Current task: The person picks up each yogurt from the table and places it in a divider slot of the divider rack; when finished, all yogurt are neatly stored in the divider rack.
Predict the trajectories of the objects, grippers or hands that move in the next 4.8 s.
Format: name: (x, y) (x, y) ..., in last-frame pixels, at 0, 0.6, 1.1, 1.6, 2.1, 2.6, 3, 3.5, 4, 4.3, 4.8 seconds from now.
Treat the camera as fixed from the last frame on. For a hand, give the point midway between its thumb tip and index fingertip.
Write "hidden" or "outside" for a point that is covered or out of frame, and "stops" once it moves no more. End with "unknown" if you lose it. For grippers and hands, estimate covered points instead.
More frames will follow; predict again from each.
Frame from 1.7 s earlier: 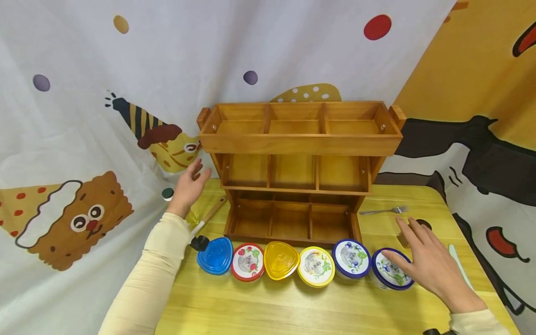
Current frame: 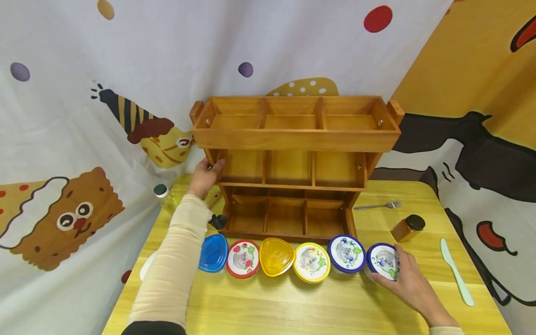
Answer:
round yogurt cup with blue-rimmed lid: (384, 262) (384, 262) (401, 247) (384, 222) (361, 214) (342, 211) (334, 210) (329, 211) (327, 212) (328, 215) (332, 215)
right hand: (388, 260) (389, 261) (408, 244) (390, 219) (368, 212) (346, 208) (338, 208) (333, 208) (330, 211) (332, 213) (342, 214)

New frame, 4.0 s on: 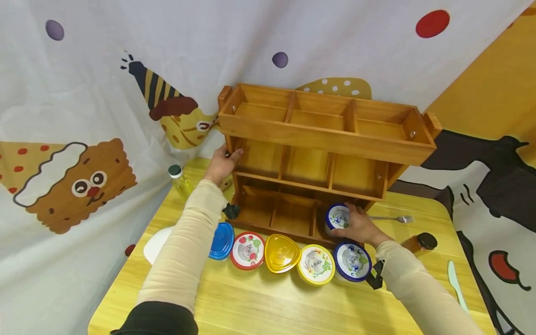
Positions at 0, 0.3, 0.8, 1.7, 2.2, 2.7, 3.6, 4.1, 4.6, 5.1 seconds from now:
round yogurt cup with blue-rimmed lid: (338, 218) (339, 220) (348, 221) stops
right hand: (341, 217) (343, 219) (354, 222) (364, 246) (368, 257) (363, 265) (357, 263) (357, 263) (359, 264) (368, 262)

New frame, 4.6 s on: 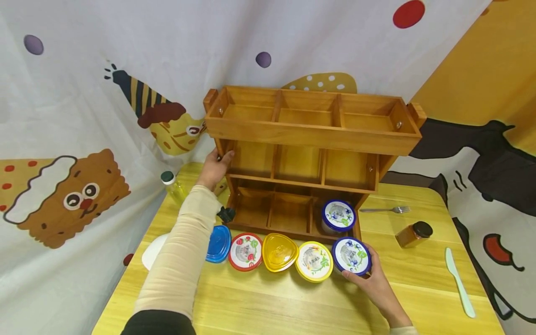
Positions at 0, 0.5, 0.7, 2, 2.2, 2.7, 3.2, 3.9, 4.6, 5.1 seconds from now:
round yogurt cup with blue-rimmed lid: (351, 257) (359, 254) (364, 250) (335, 221) (330, 219) (316, 213) (305, 209) (296, 207) (292, 208) (289, 209)
right hand: (357, 258) (365, 255) (372, 252) (342, 221) (337, 219) (323, 213) (311, 208) (301, 206) (298, 206) (295, 207)

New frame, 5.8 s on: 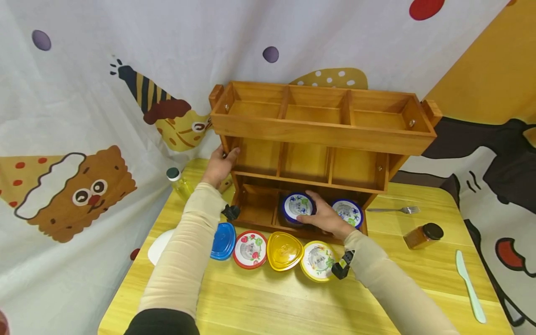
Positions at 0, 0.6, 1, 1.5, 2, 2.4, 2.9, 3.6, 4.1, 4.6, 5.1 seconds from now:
round yogurt cup with yellow-rimmed lid: (318, 262) (318, 262) (318, 262) (318, 262) (318, 262) (318, 262) (320, 260) (318, 260) (319, 261) (323, 264) (330, 255)
right hand: (304, 204) (310, 207) (317, 213) (325, 231) (331, 247) (329, 256) (326, 262) (322, 263) (323, 263) (327, 265) (335, 256)

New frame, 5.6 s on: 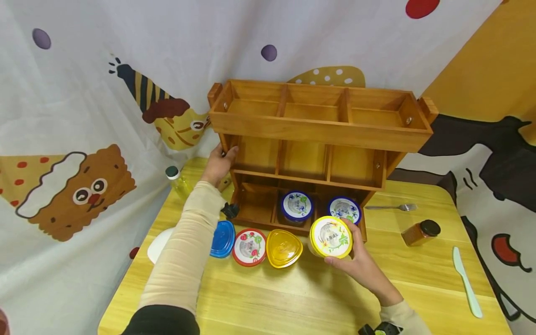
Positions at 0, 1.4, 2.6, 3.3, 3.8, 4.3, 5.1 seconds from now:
round yogurt cup with yellow-rimmed lid: (331, 238) (291, 202) (262, 197) (257, 198) stops
right hand: (336, 238) (295, 201) (265, 193) (259, 193) (258, 192) (257, 195) (257, 198)

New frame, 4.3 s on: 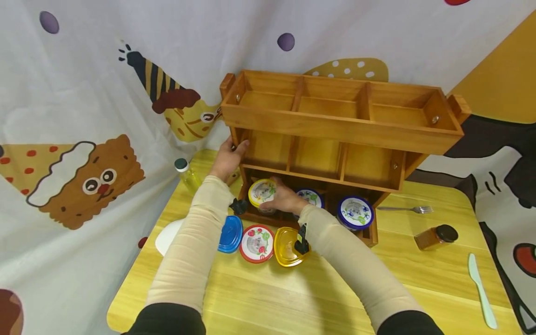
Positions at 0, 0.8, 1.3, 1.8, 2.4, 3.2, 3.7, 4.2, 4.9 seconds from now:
triangular yellow yogurt cup: (289, 247) (289, 247) (289, 247) (289, 247) (289, 247) (289, 247) (292, 246) (293, 245) (322, 231)
right hand: (267, 191) (266, 194) (268, 198) (283, 205) (293, 222) (293, 244) (294, 245) (294, 246) (327, 232)

